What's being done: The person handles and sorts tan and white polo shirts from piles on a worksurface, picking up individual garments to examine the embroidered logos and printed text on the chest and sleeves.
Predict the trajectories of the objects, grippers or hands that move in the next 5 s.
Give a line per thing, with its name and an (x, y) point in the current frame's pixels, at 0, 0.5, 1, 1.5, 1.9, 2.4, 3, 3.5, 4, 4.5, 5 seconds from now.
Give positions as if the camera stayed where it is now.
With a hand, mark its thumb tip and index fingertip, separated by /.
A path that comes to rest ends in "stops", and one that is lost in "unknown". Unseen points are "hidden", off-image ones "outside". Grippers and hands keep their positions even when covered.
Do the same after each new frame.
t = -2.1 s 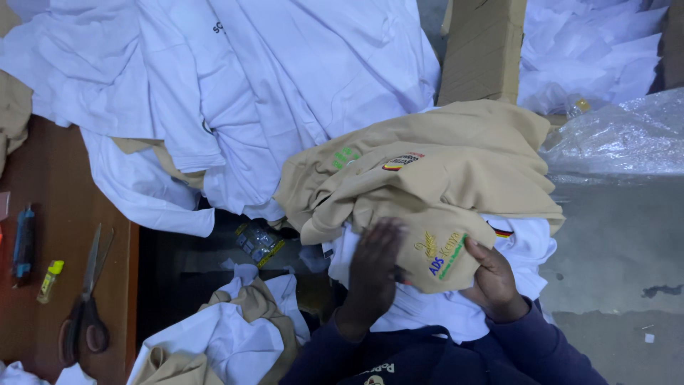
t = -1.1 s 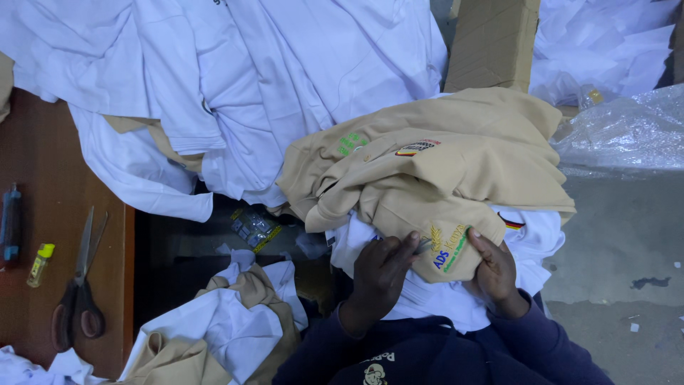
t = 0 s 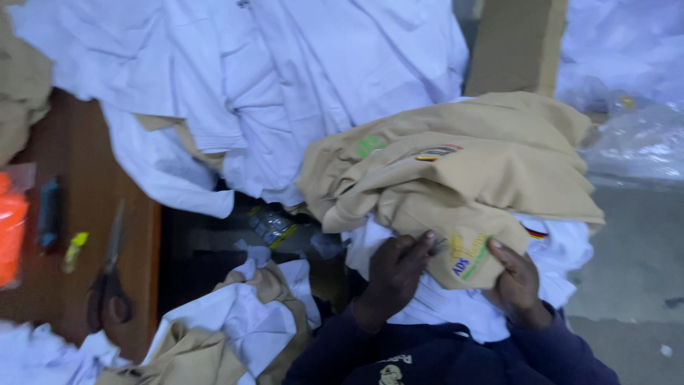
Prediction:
tan polo shirt: (457, 176) (435, 178) (418, 198) (459, 188) (440, 195) (443, 193) stops
yellow lighter: (75, 251) (75, 251) (75, 251) (62, 229) (424, 286) (424, 276) (423, 273) (420, 270) (428, 276) hidden hidden
pink thread snips: (436, 246) (129, 274) (103, 273) (110, 269) stops
left hand: (430, 256)/(436, 234) (158, 255)/(143, 246) (110, 260)/(99, 242) (63, 232)/(60, 225) (424, 277)/(423, 300) (416, 256)/(426, 285) (415, 254)/(421, 287) (413, 249)/(418, 282) (423, 256)/(422, 284) (432, 265)/(425, 285) (433, 268)/(426, 284)
right hand: (504, 266)/(502, 240) (493, 264)/(485, 234) (510, 254)/(496, 236) (489, 269)/(483, 229) (485, 287)/(463, 255) (489, 289)/(474, 253) (492, 290)/(489, 270) (486, 295)/(479, 251) (489, 291)/(483, 246) (497, 281)/(488, 241) (502, 274)/(486, 237)

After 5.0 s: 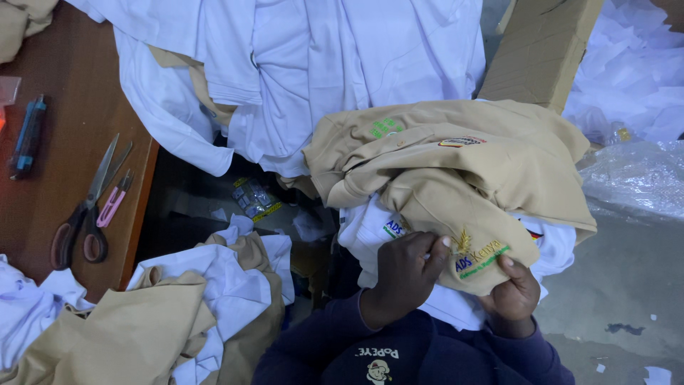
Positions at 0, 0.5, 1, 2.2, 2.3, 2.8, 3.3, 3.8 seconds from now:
yellow lighter: hidden hidden hidden (412, 184) (375, 195) (82, 216) (69, 194) (75, 164)
pink thread snips: (113, 201) (113, 201) (113, 201) (113, 201) (113, 201) (113, 201) (113, 201) (143, 207)
left hand: (444, 240)/(433, 257) (440, 234)/(431, 251) (443, 233)/(432, 252) (419, 195)/(425, 186) (382, 202)/(389, 190) (100, 219)/(69, 212) (78, 203)/(51, 184) (136, 210)/(137, 198)
right hand: (503, 258)/(490, 224) (502, 256)/(484, 219) (501, 255)/(484, 220) (483, 240)/(466, 217) (486, 240)/(472, 220) (490, 256)/(492, 228) (481, 265)/(484, 233) (533, 267)/(516, 282)

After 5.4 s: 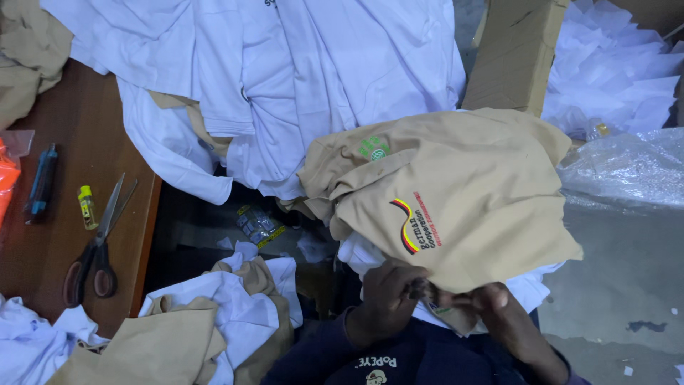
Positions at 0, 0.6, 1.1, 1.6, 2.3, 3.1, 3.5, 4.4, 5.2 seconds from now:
tan polo shirt: (449, 198) (454, 218) (449, 210) (541, 189) stops
white polo shirt: (390, 62) (390, 62) (390, 62) (366, 50) (359, 35) (407, 193) (404, 195) (436, 199) (425, 220)
pink thread snips: (415, 289) (416, 247) (349, 185) (318, 103) (334, 160) (355, 236) hidden hidden outside
left hand: (428, 285)/(430, 274) (415, 259)/(435, 248) (361, 182)/(370, 178) (320, 103)/(320, 112) (336, 126)/(323, 149) (374, 252)/(365, 215) (337, 244)/(337, 240) (429, 340)/(449, 304) (432, 384)/(458, 356)
right hand: (495, 293)/(455, 295) (454, 331)/(445, 299) (475, 252)/(485, 236) (412, 271)/(405, 229) (438, 244)/(421, 230) (487, 216)/(483, 191) (490, 206)/(480, 186) (551, 275)/(539, 286) (454, 291)/(467, 263)

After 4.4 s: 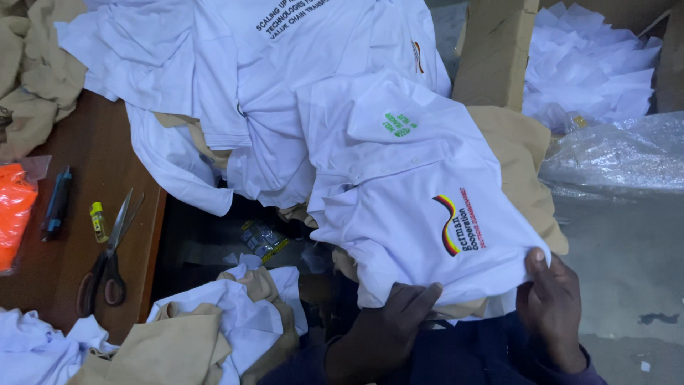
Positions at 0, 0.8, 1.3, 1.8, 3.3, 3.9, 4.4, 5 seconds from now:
white polo shirt: (417, 187) (406, 205) (412, 204) (413, 198) (410, 190) stops
pink thread snips: hidden (439, 365) (435, 320) (432, 284) (438, 283) (440, 277) (442, 280) (446, 278)
left hand: (421, 321)/(437, 285) (425, 361)/(447, 331) (427, 263)/(429, 227) (429, 293)/(428, 265) (432, 288)/(437, 264) (429, 283)/(442, 267) (436, 287)/(441, 261) (442, 286)/(446, 259)
right hand: (532, 251)/(524, 264) (442, 274)/(455, 249) (462, 304)/(470, 276) (464, 277)/(473, 251) (469, 275)/(475, 242) (467, 293)/(473, 273) (473, 280)/(483, 247) (473, 268)/(479, 243)

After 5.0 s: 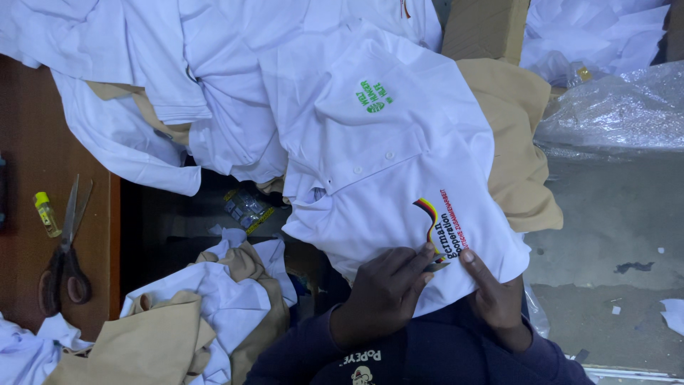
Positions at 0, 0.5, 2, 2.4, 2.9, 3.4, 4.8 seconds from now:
white polo shirt: (395, 169) (396, 168) (394, 175) (401, 163) (405, 160) stops
pink thread snips: (434, 266) (439, 262) (437, 262) (444, 253) (446, 251) (445, 252) hidden
left hand: (429, 274)/(434, 245) (431, 271)/(439, 249) (435, 269)/(439, 242) (439, 262)/(441, 237) (441, 261)/(443, 234) (443, 261)/(446, 235) (423, 236)/(435, 227)
right hand: (463, 251)/(471, 221) (460, 255)/(468, 228) (466, 228)/(468, 244) (457, 230)/(483, 234) (460, 224)/(487, 233) (459, 224)/(487, 235) (445, 211)/(455, 222)

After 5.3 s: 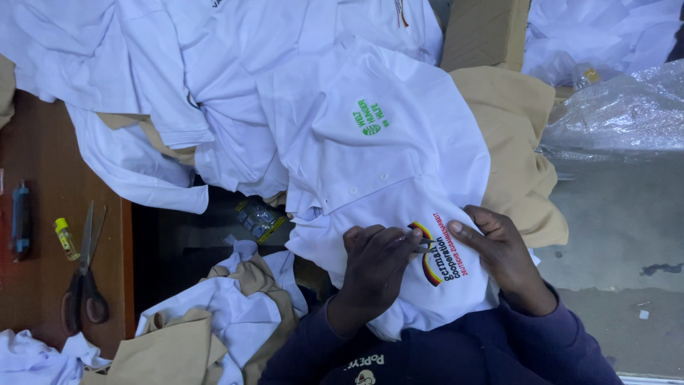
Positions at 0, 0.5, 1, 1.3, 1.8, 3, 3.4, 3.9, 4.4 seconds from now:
white polo shirt: (387, 182) (386, 183) (387, 182) (389, 180) (388, 181) (394, 208) (394, 208) (384, 198) (384, 190)
left hand: (410, 250)/(419, 234) (412, 247)/(423, 234) (418, 243)/(429, 230) (413, 245)/(420, 232) (419, 245)/(423, 234) (376, 232)/(381, 211) (360, 237)/(365, 209) (419, 322)/(447, 315) (360, 238)/(364, 215)
right hand: (450, 225)/(450, 236) (443, 221)/(451, 235) (444, 222)/(454, 237) (446, 222)/(450, 233) (448, 225)/(445, 230) (473, 343)/(451, 333) (466, 327)/(467, 294) (451, 237)/(436, 236) (456, 228)/(444, 237)

